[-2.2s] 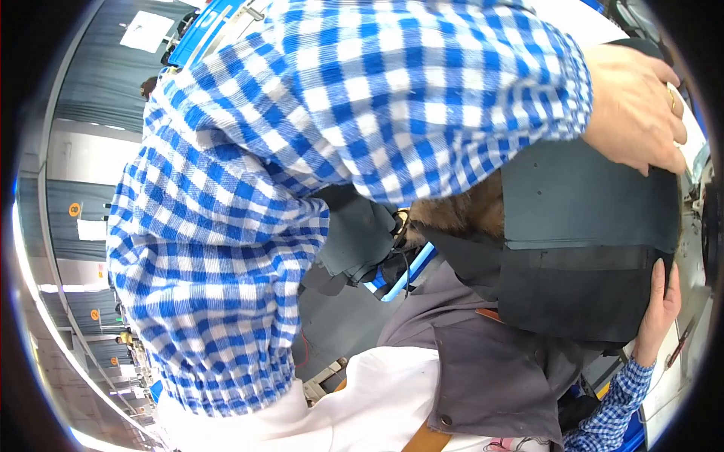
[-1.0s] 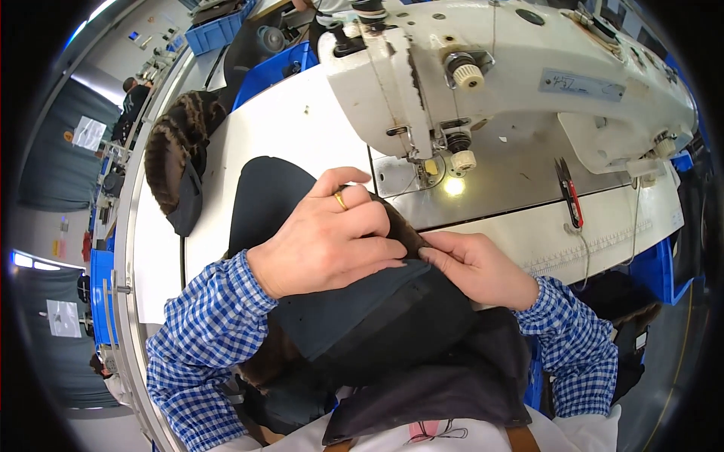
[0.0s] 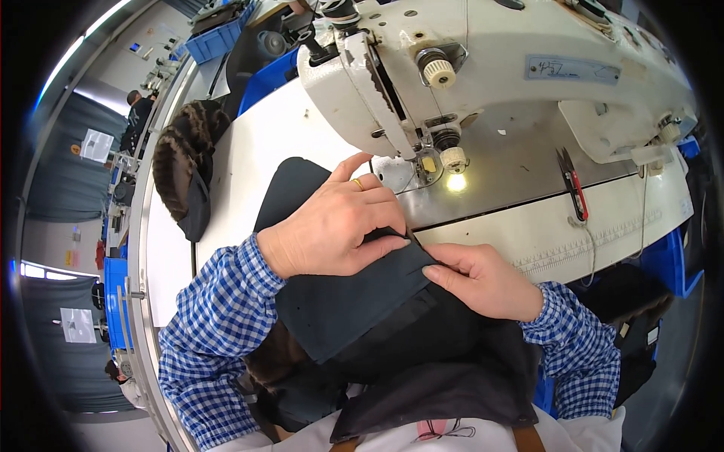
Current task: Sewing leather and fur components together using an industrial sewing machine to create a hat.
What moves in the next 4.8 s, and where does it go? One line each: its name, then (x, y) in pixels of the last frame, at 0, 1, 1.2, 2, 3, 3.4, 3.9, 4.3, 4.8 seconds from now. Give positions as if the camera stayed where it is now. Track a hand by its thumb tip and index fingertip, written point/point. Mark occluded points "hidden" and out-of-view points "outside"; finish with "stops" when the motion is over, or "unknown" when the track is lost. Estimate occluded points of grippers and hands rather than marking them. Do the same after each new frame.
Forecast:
dark leather and fur hat piece: (345, 296) (346, 297) (345, 299) (348, 295) (355, 244) (351, 248) (348, 226) (345, 219) (348, 213)
left hand: (394, 248)/(394, 236) (396, 250)/(400, 244) (395, 246)/(402, 240) (392, 237)/(400, 227) (401, 188)/(406, 179) (399, 186)/(405, 171) (408, 162)/(414, 125) (395, 160)/(408, 122) (388, 151)/(396, 108)
right hand: (428, 274)/(412, 262) (427, 277)/(414, 258) (428, 276)/(414, 258) (430, 263)/(433, 258) (422, 212)/(436, 234) (423, 217)/(454, 237) (429, 211)/(449, 230) (423, 200)/(441, 217) (427, 201)/(449, 220)

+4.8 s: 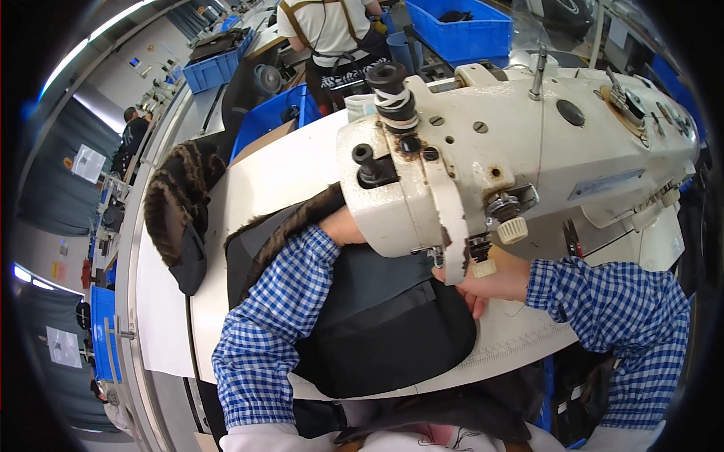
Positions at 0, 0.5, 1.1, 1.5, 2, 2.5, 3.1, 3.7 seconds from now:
dark leather and fur hat piece: (356, 282) (337, 281) (336, 280) (319, 281) (294, 296) (316, 312) (315, 292) (314, 293)
left hand: (397, 218)/(408, 173) (327, 221)/(340, 198) (385, 327)/(409, 292) (399, 315)/(417, 275) (395, 291)/(422, 261) (380, 315)/(408, 276) (407, 306)/(425, 270) (402, 295)/(429, 258)
right hand: (436, 274)/(455, 288) (433, 320)/(468, 345) (447, 331)/(433, 311) (443, 332)/(440, 317) (438, 327)/(435, 306) (443, 329)/(441, 312) (454, 321)/(447, 304) (452, 314)/(446, 293)

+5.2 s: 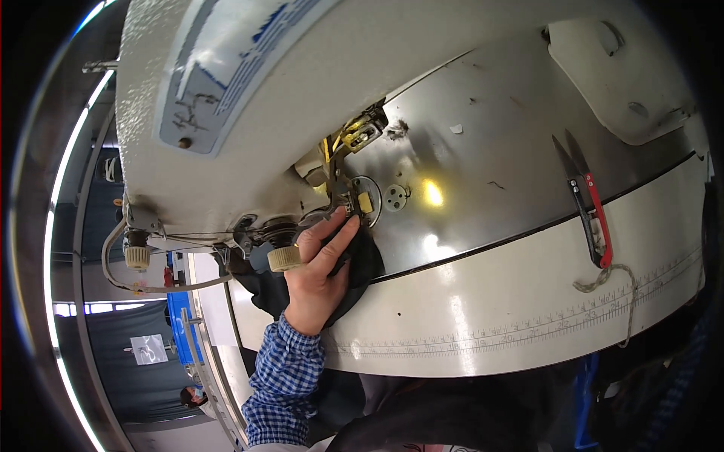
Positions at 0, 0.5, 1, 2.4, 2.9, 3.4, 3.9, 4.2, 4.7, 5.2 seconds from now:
dark leather and fur hat piece: (267, 288) (265, 284) (273, 269) (280, 254) (275, 262) (287, 276) (300, 250) (301, 246) stops
left hand: (343, 258)/(357, 219) (344, 254)/(350, 223) (360, 255)/(345, 231) (357, 236)/(356, 233) (377, 265)/(379, 233) (380, 284)/(381, 233) (386, 303)/(385, 263) (383, 315)/(384, 280) (368, 310)/(378, 284) (374, 322)/(370, 278)

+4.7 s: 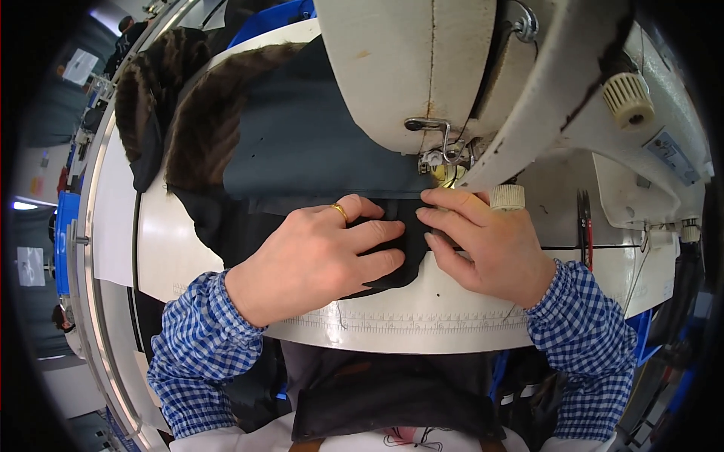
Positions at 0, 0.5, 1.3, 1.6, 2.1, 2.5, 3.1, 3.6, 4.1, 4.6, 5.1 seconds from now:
left hand: (362, 278)/(394, 252) (365, 292)/(400, 243) (368, 287)/(398, 272) (370, 293)/(390, 257) (379, 297)/(376, 251) (368, 286)/(356, 254) (368, 265)/(364, 250) (362, 348)/(376, 342) (387, 277)/(398, 249) (378, 287)/(403, 256) (371, 291)/(402, 275)
right hand: (438, 240)/(431, 219) (423, 243)/(429, 218) (423, 239)/(427, 215) (424, 252)/(430, 215) (424, 263)/(430, 212) (421, 264)/(428, 214) (420, 260)/(426, 211) (422, 254)/(425, 210) (422, 249)/(428, 212) (424, 269)/(436, 216) (435, 281)/(438, 214)

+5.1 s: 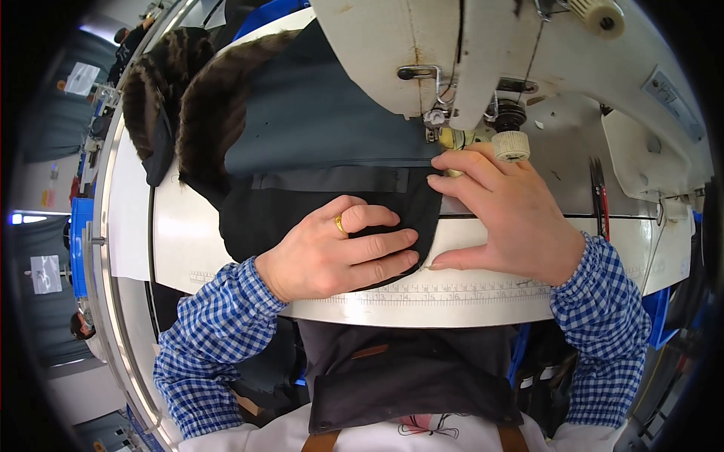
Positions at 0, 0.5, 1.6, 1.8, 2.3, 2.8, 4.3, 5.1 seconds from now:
dark leather and fur hat piece: (317, 158) (313, 155) (303, 154) (300, 158) (299, 163) (292, 160) (289, 150) (276, 174)
left hand: (381, 268)/(412, 251) (386, 270)/(418, 260) (353, 221)/(406, 196) (363, 240)/(411, 207) (382, 223)/(415, 165) (367, 222)/(410, 174) (380, 201)/(415, 165) (396, 166)/(385, 156)
right hand: (447, 256)/(446, 187) (473, 208)/(451, 185) (461, 221)/(435, 195) (460, 220)/(434, 196) (463, 221)/(435, 195) (457, 221)/(433, 192) (415, 257)/(403, 233) (419, 265)/(414, 240)

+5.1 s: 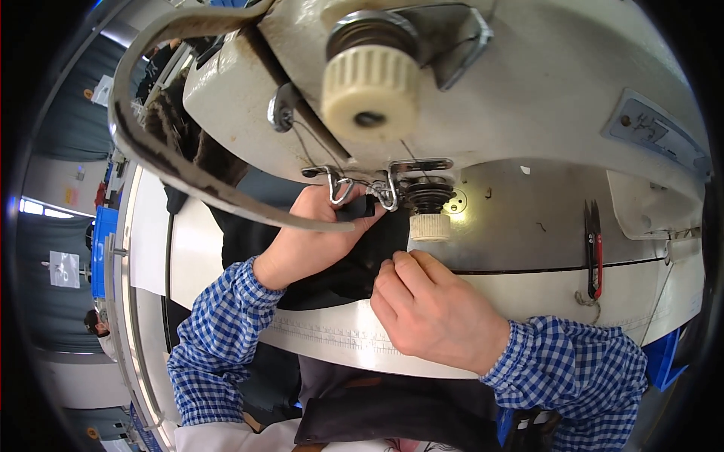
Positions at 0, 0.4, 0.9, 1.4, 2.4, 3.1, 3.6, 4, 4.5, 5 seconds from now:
dark leather and fur hat piece: (271, 220) (275, 206) (280, 209) (287, 203) (298, 205) (297, 200) (311, 209) (303, 219) (303, 219) (296, 215)
left hand: (383, 213)/(374, 204) (380, 231)/(389, 209) (371, 261)/(395, 218) (386, 250)/(398, 207) (377, 259)/(395, 228) (382, 261)/(408, 228) (393, 269)/(419, 239) (375, 286)/(397, 262) (379, 290)/(408, 263) (370, 283)/(394, 259)
right hand: (401, 309)/(397, 286) (398, 310)/(399, 290) (406, 312)/(401, 287) (407, 306)/(405, 281) (407, 328)/(405, 319) (409, 321)/(399, 306) (416, 354)/(405, 347) (410, 367)/(404, 353) (414, 364)/(401, 349) (402, 335)/(402, 315)

